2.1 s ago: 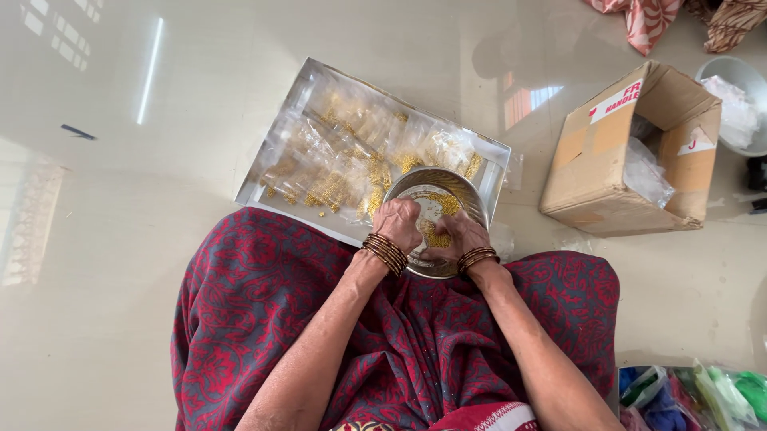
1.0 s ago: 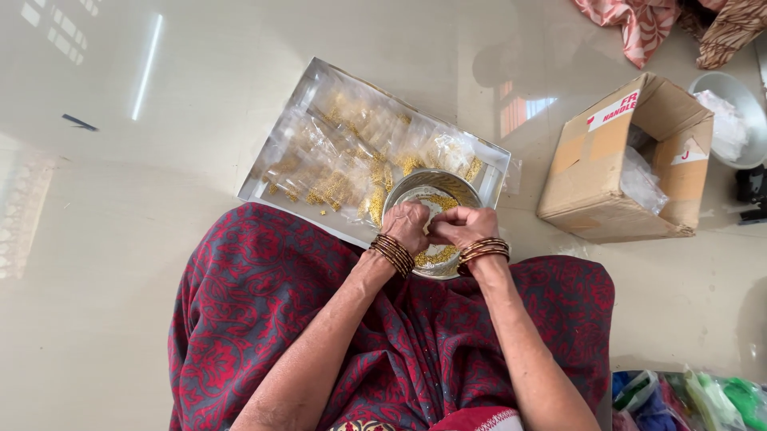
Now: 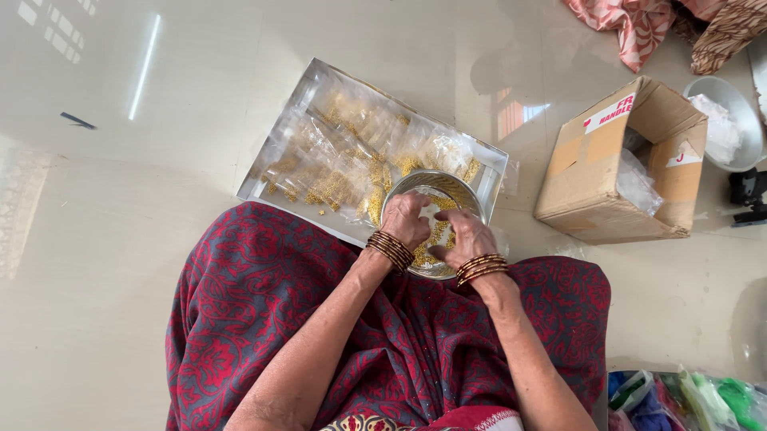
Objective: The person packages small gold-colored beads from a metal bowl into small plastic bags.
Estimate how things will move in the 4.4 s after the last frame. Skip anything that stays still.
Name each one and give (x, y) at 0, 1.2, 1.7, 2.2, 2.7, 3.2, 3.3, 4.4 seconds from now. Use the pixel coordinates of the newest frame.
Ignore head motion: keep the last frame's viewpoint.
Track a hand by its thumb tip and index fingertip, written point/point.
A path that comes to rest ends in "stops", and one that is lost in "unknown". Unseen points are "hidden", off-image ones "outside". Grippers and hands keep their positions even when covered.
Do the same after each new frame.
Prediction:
small clear plastic bag: (430, 215) (451, 212) (449, 228) (445, 225) (451, 227) (491, 159) (490, 158) (483, 169)
left hand: (418, 219)/(429, 202) (444, 211)/(449, 202) (446, 207)/(449, 215) (423, 180)/(443, 198) (426, 199)/(434, 207) (376, 206)/(378, 191) (378, 213)/(378, 194) (384, 221)/(381, 212)
right hand: (437, 248)/(440, 218) (477, 212)/(477, 211) (470, 222)/(470, 209) (476, 221)/(471, 218) (484, 224)/(476, 219) (511, 164)/(508, 159) (508, 158)/(507, 153) (494, 256)/(499, 240)

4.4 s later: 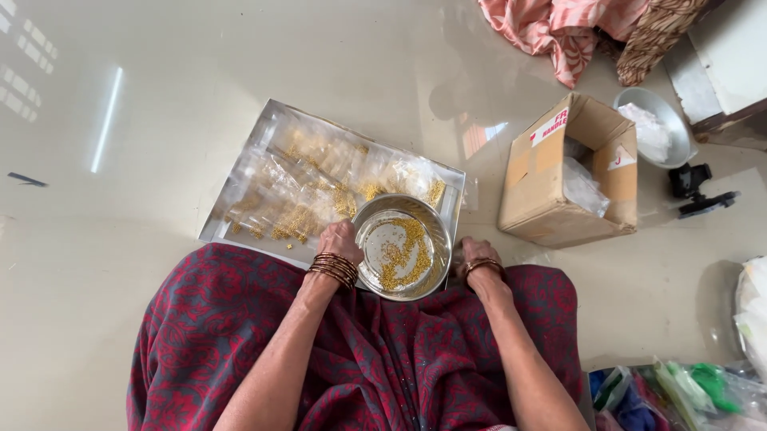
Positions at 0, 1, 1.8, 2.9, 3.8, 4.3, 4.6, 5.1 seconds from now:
small clear plastic bag: hidden (421, 253) (412, 244) (403, 241) (416, 259) (410, 250) (413, 256) (416, 239)
small clear plastic bag: hidden (425, 255) (427, 245) (460, 241) (432, 249) (466, 243) hidden hidden
left hand: (352, 246)/(349, 237) (410, 247)/(415, 236) (392, 228)/(397, 230) (384, 225)/(389, 223) (404, 241)/(408, 246) (394, 239)/(396, 245) (400, 241)/(396, 247) (404, 245)/(408, 248)
right hand: (464, 267)/(468, 250) (442, 241)/(441, 226) (448, 242)/(445, 238) (485, 237)/(482, 233) (455, 246)/(442, 241) (490, 232)/(487, 232) (455, 224)/(440, 226) (442, 237)/(437, 240)

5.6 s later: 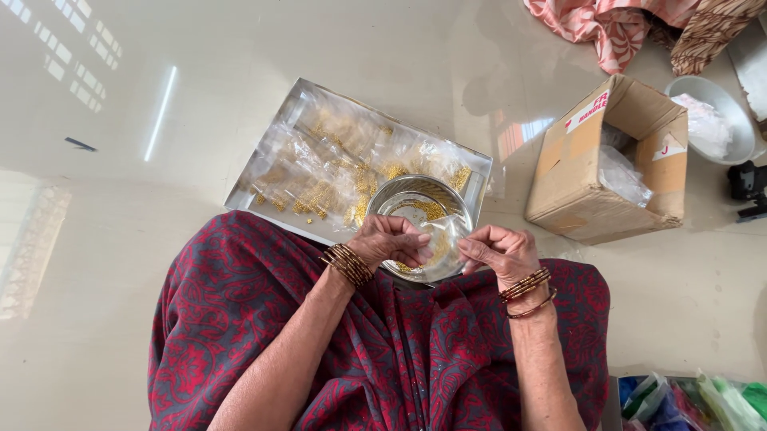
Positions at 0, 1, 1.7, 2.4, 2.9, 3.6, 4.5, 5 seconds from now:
small clear plastic bag: (443, 242) (417, 243) (427, 237) (418, 229) (420, 230) (369, 190) stops
left hand: (425, 237)/(422, 244) (411, 239)/(413, 238) (411, 242)/(421, 227) (411, 242)/(421, 229) (414, 243)/(420, 230) (360, 203)/(368, 184) (364, 204)/(366, 179) (370, 208)/(370, 180)
right hand: (466, 244)/(464, 247) (411, 257)/(427, 256) (442, 235)/(447, 234) (423, 249)/(427, 242) (425, 257)/(418, 230) (432, 239)/(436, 211) (423, 234)/(418, 204) (471, 230)/(489, 235)

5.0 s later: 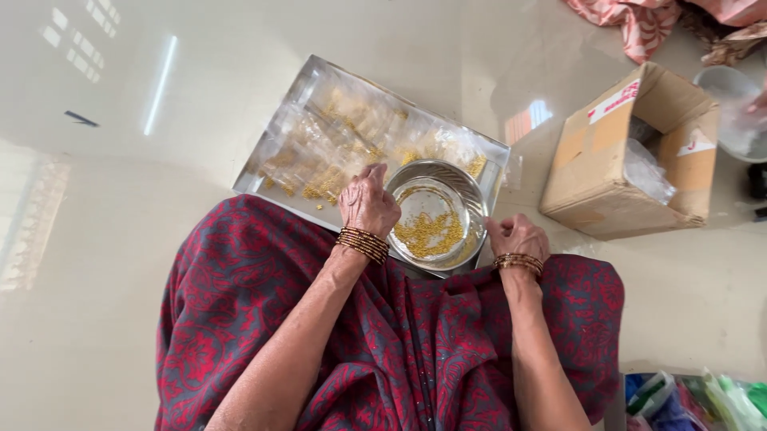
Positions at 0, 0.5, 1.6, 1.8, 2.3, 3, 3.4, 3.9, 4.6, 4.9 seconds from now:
round steel bowl: (434, 215) (440, 221) (455, 211) (458, 210) (453, 214) (436, 221) stops
small clear plastic bag: (386, 177) (391, 191) hidden hidden hidden hidden hidden (436, 214) (441, 214) (442, 210)
handful of gold beads: hidden (436, 238) (436, 241) (434, 241) (438, 245) (431, 247) (432, 239) (464, 234) (470, 231) (462, 232)
left hand: (384, 195)/(385, 167) (385, 209)/(386, 200) (402, 199)/(398, 192) (402, 197)/(399, 191) (405, 194)/(403, 186) (415, 191)/(409, 186) (408, 195)/(405, 187) (415, 207)/(414, 192) (424, 228)/(426, 220) (431, 232)/(432, 224)
right hand: (486, 220)/(505, 226) (470, 237)/(494, 233) (468, 240)/(463, 223) (456, 229)/(450, 217) (461, 230)/(469, 229) (423, 244)/(426, 246) (422, 218)/(421, 223) (459, 212)/(457, 220) (468, 207)/(464, 212) (459, 207)/(455, 210)

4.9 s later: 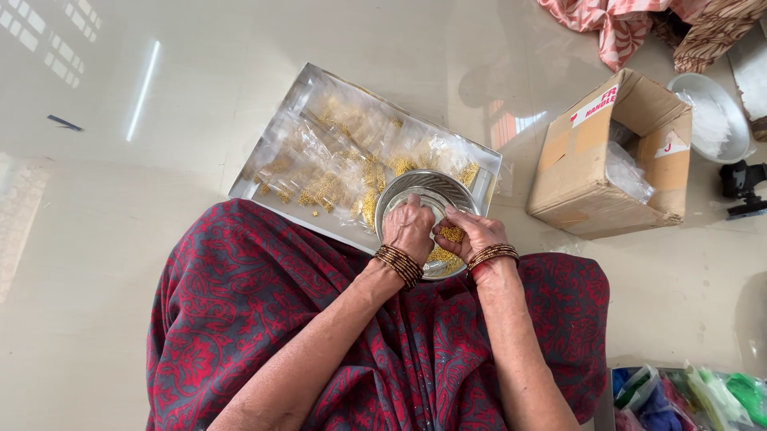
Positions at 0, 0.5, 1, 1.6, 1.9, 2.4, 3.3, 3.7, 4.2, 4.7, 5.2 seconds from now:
small clear plastic bag: (433, 212) (438, 218) (437, 219) (438, 222) (440, 222) (440, 222) (436, 229) (437, 218) (444, 213) (438, 222) (463, 200)
handful of gold beads: (451, 233) (450, 233) (452, 233) (452, 232) (449, 232) (446, 233) (437, 227) (433, 224) (436, 224) (429, 235) (451, 207)
left hand: (422, 234)/(422, 225) (428, 243)/(430, 229) (429, 239)/(434, 228) (433, 233)/(446, 221) (430, 236)/(432, 227) (433, 238)/(433, 227) (425, 214)/(428, 216) (408, 179)/(409, 194) (428, 201)/(437, 203) (432, 211)/(427, 212) (409, 196)/(411, 205)
right hand: (450, 209)/(445, 212) (450, 211)/(446, 215) (454, 213)/(449, 216) (454, 210)/(449, 214) (451, 211)/(447, 215) (449, 218)/(444, 215) (427, 237)/(438, 216) (459, 222)/(457, 215) (459, 216)/(461, 216) (452, 231)/(456, 230) (478, 208)/(477, 202)

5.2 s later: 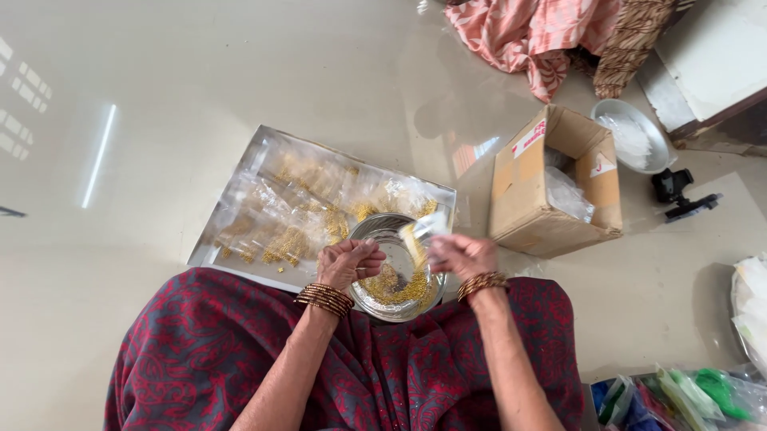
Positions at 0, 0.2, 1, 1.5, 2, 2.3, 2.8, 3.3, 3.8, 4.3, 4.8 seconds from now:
small clear plastic bag: (423, 236) (450, 215) (437, 203) stops
small clear plastic bag: hidden hidden (473, 261) (473, 261) (473, 261) (473, 261) (473, 261) (473, 261) (501, 251) (450, 275) (428, 274)
small clear plastic bag: (462, 211) (462, 212) (463, 214) (484, 222) (449, 277) (429, 280) (435, 291) (443, 290) (379, 259) (426, 281) (410, 280)
handful of gold beads: (412, 244) (447, 216) (442, 204) stops
left hand: (370, 240)/(374, 248) (364, 241)/(367, 249) (347, 262)/(340, 258) (335, 257)/(330, 255) (393, 245)/(407, 261) (411, 271)/(411, 272) (419, 293)/(432, 274) (420, 295)/(432, 275) (371, 257)/(379, 250) (421, 273)/(427, 271) (407, 272)/(408, 276)
right hand: (437, 242)/(436, 236) (464, 208)/(461, 211) (473, 223)/(475, 209) (488, 221)/(486, 227) (473, 283)/(462, 285) (466, 272)/(436, 283) (461, 283)/(456, 280) (468, 261)/(484, 234) (489, 253)/(494, 253) (449, 276)/(443, 268) (431, 285)/(434, 264)

